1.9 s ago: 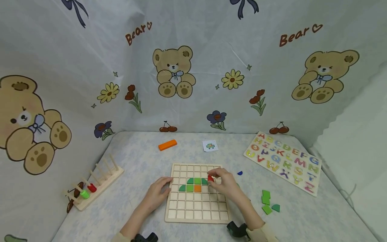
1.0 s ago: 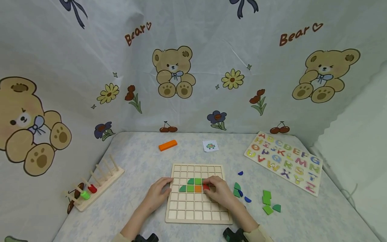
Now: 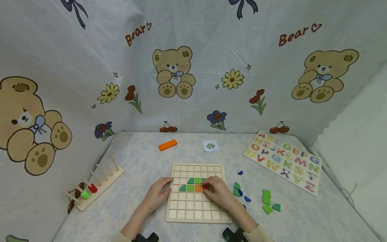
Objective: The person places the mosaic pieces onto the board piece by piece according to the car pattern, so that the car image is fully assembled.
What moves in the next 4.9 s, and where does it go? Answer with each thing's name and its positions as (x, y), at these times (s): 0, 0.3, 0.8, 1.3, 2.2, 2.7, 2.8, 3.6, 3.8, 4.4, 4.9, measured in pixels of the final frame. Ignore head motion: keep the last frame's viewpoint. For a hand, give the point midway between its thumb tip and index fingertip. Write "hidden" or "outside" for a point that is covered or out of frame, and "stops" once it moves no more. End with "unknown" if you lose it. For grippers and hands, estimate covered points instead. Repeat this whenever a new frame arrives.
dark green quarter-circle tile: (237, 186) (237, 186) (237, 186) (237, 186) (239, 183) (240, 182) (240, 182) (227, 178) (221, 179) (213, 183) (212, 188)
right hand: (204, 189) (207, 182) (231, 175) (239, 176) (238, 181) (239, 182) (239, 181) (226, 178) (221, 179) (213, 183) (212, 188)

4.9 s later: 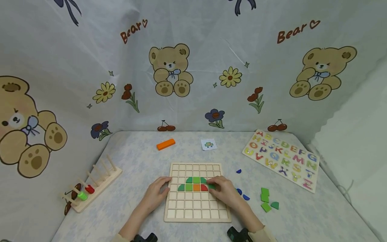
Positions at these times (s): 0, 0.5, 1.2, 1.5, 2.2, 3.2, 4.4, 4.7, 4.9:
dark green quarter-circle tile: (275, 205) (275, 205) (275, 205) (275, 205) (275, 205) (275, 205) (275, 192) (274, 190) (272, 191)
right hand: (210, 187) (210, 188) (211, 187) (213, 183) (272, 184) (280, 205) (277, 191) stops

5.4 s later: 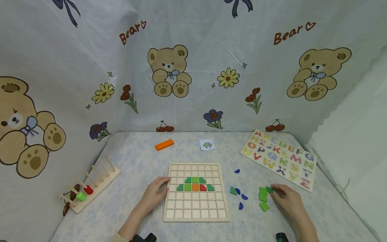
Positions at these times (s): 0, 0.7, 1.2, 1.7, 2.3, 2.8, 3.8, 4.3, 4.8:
dark green quarter-circle tile: (270, 190) (269, 190) (269, 190) (264, 178) (230, 170) (196, 178) (179, 191) (179, 194) (180, 194)
right hand: (274, 191) (273, 191) (273, 191) (268, 179) (235, 173) (201, 179) (181, 192) (181, 196) (180, 196)

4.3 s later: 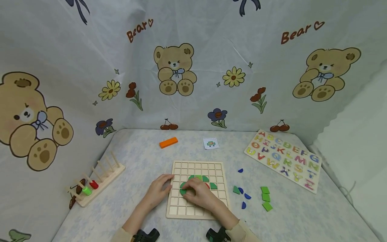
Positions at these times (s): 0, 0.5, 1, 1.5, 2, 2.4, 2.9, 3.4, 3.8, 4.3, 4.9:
light green square tile: (265, 190) (265, 190) (265, 190) (265, 190) (265, 190) (265, 190) (265, 190) (265, 189) (265, 188) (266, 188) (266, 180)
right hand: (185, 194) (184, 194) (183, 192) (187, 182) (222, 171) (258, 175) (272, 182) (268, 187) (270, 187) (271, 188) (271, 179)

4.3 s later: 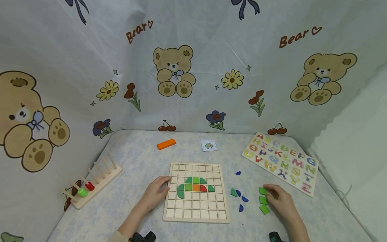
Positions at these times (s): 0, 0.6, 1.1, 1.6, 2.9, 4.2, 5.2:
light green square tile: (263, 191) (264, 182) (241, 172) (211, 171) (188, 193) stops
right hand: (268, 191) (269, 182) (247, 172) (215, 171) (192, 193) (189, 196) (233, 180)

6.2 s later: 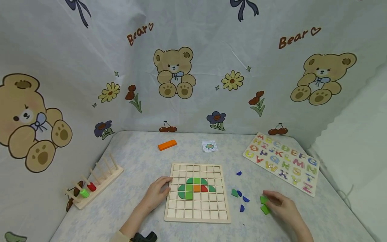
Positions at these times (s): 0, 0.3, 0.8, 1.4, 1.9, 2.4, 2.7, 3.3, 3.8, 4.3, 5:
light green square tile: (264, 200) (264, 200) (264, 198) (268, 192) (262, 188) (240, 183) (225, 182) (205, 184) (199, 190) (197, 196) (197, 196)
right hand: (267, 197) (267, 199) (269, 197) (273, 192) (267, 188) (244, 185) (229, 183) (209, 185) (202, 191) (200, 197) (200, 198)

